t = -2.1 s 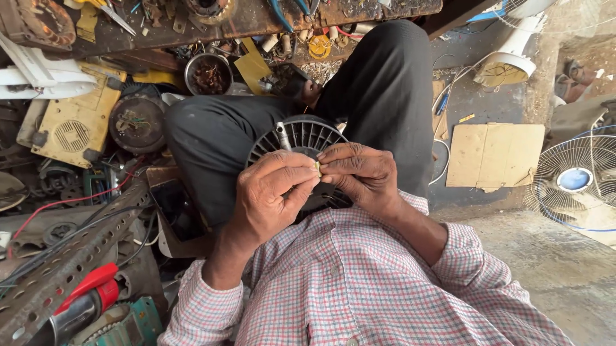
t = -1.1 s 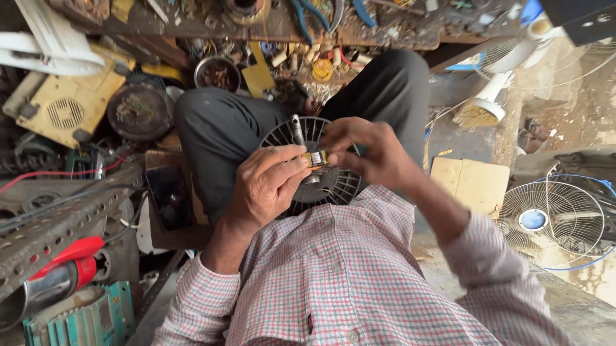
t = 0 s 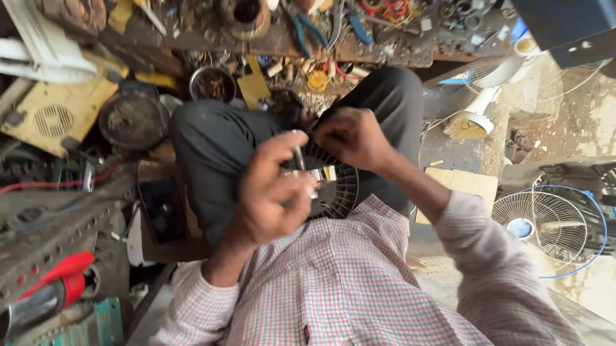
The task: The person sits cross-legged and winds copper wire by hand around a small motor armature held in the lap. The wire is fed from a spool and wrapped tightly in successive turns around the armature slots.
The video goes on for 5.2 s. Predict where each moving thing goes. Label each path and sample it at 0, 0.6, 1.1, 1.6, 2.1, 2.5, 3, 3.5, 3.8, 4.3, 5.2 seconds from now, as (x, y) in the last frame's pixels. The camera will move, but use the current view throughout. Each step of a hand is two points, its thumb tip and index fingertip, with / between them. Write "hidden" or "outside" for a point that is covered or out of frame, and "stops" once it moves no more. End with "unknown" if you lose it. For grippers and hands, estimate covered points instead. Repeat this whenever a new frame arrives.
thin copper wire: (315, 140) (315, 141) (342, 152) (330, 179) (319, 206) (312, 121) (324, 172) (318, 204) (313, 136) (370, 136) (334, 221)
left hand: (306, 184)/(305, 179) (305, 185)/(305, 179) (311, 196)/(312, 179) (317, 183)/(316, 170) (310, 151)/(305, 145) (309, 150)/(300, 143) (308, 202)/(308, 189) (304, 152)/(301, 145) (309, 175)/(308, 167) (311, 175)/(319, 165) (303, 175)/(300, 175)
right hand: (326, 141)/(326, 136) (329, 141)/(326, 135) (336, 167)/(336, 161) (343, 198)/(339, 191) (328, 203)/(331, 200) (321, 128)/(319, 125) (339, 168)/(337, 163) (322, 202)/(324, 196) (322, 136)/(320, 133) (374, 134)/(383, 125) (348, 223)/(346, 216)

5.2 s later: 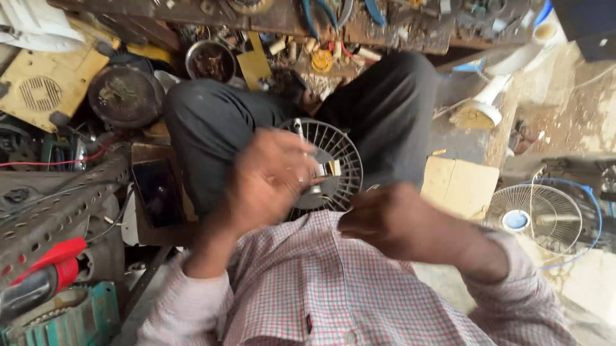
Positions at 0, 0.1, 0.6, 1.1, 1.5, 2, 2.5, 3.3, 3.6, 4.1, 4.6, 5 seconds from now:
thin copper wire: (338, 221) (351, 187) (310, 109) (317, 121) (370, 135) (321, 107) (350, 149) (317, 118) (318, 152) (330, 123) (328, 210) (321, 127)
left hand: (307, 172)/(304, 170) (314, 192)/(311, 185) (318, 134)/(304, 129) (317, 156)/(310, 149) (302, 162)/(306, 153) (308, 176)/(307, 166) (311, 189)/(314, 176) (313, 162)/(308, 155) (307, 137)/(304, 127) (318, 191)/(314, 182) (298, 152)/(298, 143) (320, 177)/(317, 165)
right hand: (352, 224)/(350, 217) (361, 201)/(357, 193) (321, 130)/(324, 128) (324, 121)/(323, 117) (373, 138)/(382, 133) (332, 99)/(333, 93) (343, 160)/(346, 156) (324, 117)/(326, 112) (331, 146)/(335, 142) (336, 114)/(344, 107) (337, 222)/(338, 216) (331, 119)/(331, 117)

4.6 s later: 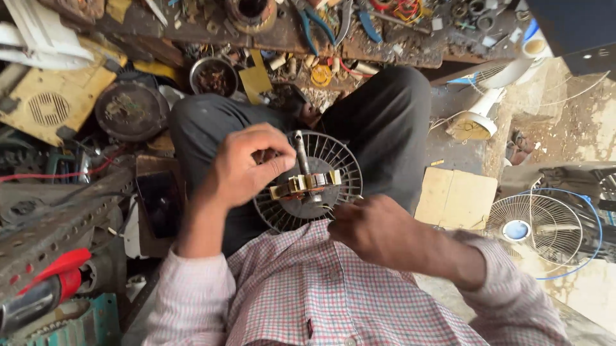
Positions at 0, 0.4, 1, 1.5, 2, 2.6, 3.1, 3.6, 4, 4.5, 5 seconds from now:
thin copper wire: (328, 221) (320, 141) (332, 179) (327, 170) (356, 157) (441, 198) (338, 131) (317, 192) (310, 187) (310, 188) (316, 184)
left hand: (298, 165)/(298, 156) (320, 189)/(317, 177) (321, 200)/(316, 178) (310, 154)/(305, 151) (333, 196)/(339, 185) (329, 205)/(327, 203) (310, 210)/(315, 196) (306, 202)/(277, 154) (299, 196)/(271, 154) (298, 191)/(282, 158) (303, 185)/(298, 172)
right hand: (337, 232)/(338, 227) (330, 133)/(330, 131) (344, 178)/(349, 167) (332, 169)/(335, 163) (368, 147)/(378, 142) (455, 201)/(456, 201) (346, 110)/(354, 100) (352, 124)/(360, 101) (320, 200)/(318, 168) (320, 192)/(316, 172) (329, 192)/(332, 163)

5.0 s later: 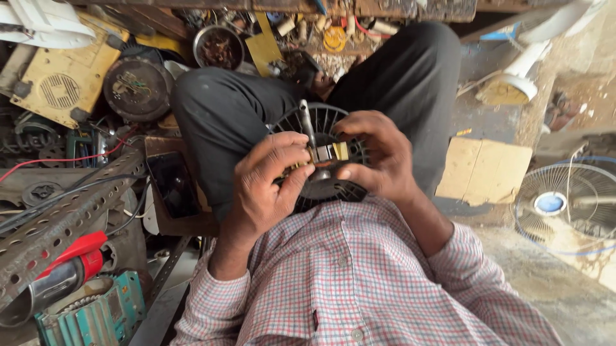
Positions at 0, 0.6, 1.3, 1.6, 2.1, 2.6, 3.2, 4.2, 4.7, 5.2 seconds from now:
thin copper wire: (324, 163) (329, 155) (322, 85) (352, 187) (328, 93) (329, 100) (325, 100) (330, 156) (333, 184) (317, 148)
left hand: (311, 165)/(304, 151) (310, 159)/(308, 154) (324, 120)/(315, 116) (320, 157)/(323, 148) (329, 116)/(316, 112) (315, 139)/(311, 129) (316, 138)/(316, 130) (319, 158)/(319, 142) (323, 125)/(320, 112) (327, 118)/(321, 111)
right hand: (339, 172)/(342, 140) (335, 150)/(333, 135) (335, 99)/(331, 90) (372, 181)/(361, 176) (340, 111)/(344, 110) (342, 102)/(340, 96) (342, 103)/(338, 99) (356, 176)/(355, 170) (344, 177)/(339, 173) (340, 145)/(342, 141)

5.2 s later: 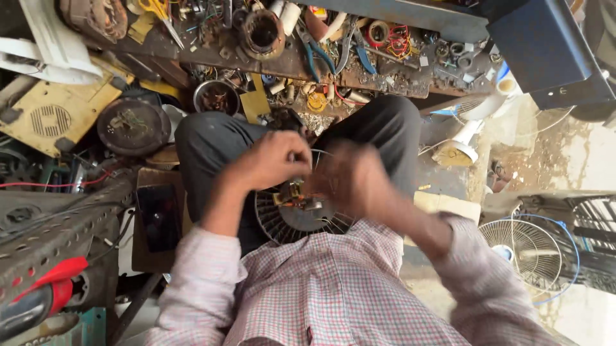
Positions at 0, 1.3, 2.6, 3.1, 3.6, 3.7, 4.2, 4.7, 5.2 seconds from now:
thin copper wire: (307, 188) (324, 221) (335, 222) (321, 220) (308, 190) (328, 220) (307, 186) (327, 134) (319, 150)
left hand: (319, 162)/(315, 156) (319, 168)/(316, 162) (316, 190)/(313, 176) (315, 165)/(314, 159) (323, 163)/(318, 157) (317, 168)/(316, 164) (320, 166)/(313, 158) (317, 157)/(308, 153) (311, 178)/(309, 171)
right hand: (327, 187)/(329, 183) (331, 212)/(331, 207) (339, 207)/(340, 210) (330, 215)/(329, 214) (324, 191)/(329, 189) (333, 217)/(336, 212) (327, 192)/(327, 187) (329, 149)/(330, 147) (335, 148)/(335, 144)

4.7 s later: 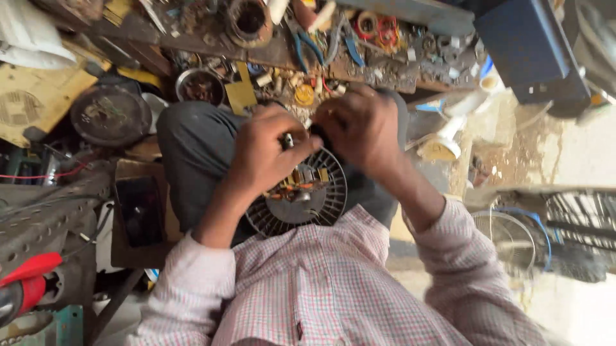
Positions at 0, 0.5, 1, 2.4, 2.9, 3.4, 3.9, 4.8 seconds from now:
thin copper wire: (314, 127) (306, 143) (318, 158) (309, 128) (327, 191) (353, 137) (305, 191) (298, 133)
left hand: (304, 150)/(295, 146) (297, 171)/(296, 164) (302, 191)/(301, 185) (308, 151)/(298, 144) (297, 196)/(302, 190) (316, 205)/(311, 202) (295, 198)/(288, 170) (306, 153)/(298, 147)
right hand: (316, 142)/(316, 140) (322, 141)/(321, 137) (327, 157)/(325, 154) (314, 145)/(311, 139) (334, 196)/(333, 189) (361, 132)/(368, 127) (322, 156)/(314, 129) (300, 141)/(301, 137)

